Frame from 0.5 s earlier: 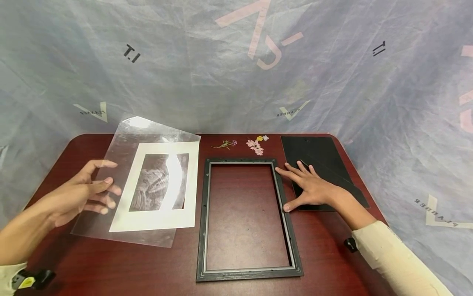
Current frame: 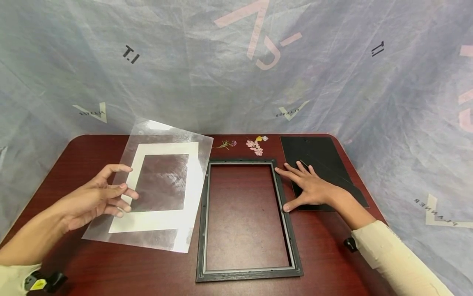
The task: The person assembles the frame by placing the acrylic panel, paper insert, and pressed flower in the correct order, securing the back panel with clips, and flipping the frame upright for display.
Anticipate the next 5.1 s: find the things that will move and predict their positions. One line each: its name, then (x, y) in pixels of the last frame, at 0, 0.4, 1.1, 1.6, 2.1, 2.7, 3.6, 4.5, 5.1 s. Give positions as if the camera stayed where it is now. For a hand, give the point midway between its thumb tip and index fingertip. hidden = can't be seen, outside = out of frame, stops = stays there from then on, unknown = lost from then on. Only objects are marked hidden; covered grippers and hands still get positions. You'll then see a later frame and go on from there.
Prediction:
clear acrylic sheet: (157, 183) (174, 194) (201, 207) (216, 209) (230, 210) (240, 212) (246, 211) stops
left hand: (127, 179) (145, 188) (173, 204) (188, 207) (201, 207) (209, 212) (220, 208) (212, 208) (211, 202)

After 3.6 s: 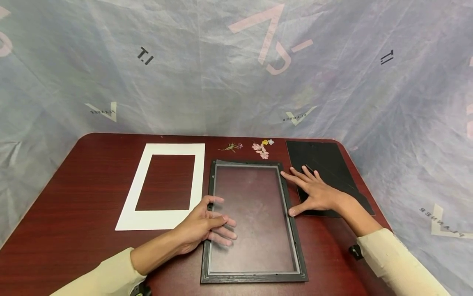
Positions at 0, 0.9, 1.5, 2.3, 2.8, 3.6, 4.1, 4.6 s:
left hand: (226, 210) (219, 210) (217, 203) (216, 204) (219, 205) (210, 201) (141, 176) (140, 168)

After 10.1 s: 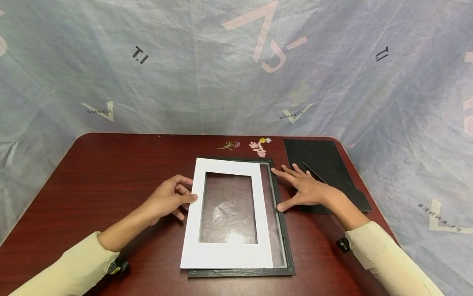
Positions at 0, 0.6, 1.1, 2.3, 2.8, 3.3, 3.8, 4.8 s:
white paper mat insert: (228, 207) (240, 209) stops
left hand: (196, 191) (206, 199) (210, 198) (213, 192) (212, 194) (209, 188) (203, 185) unknown

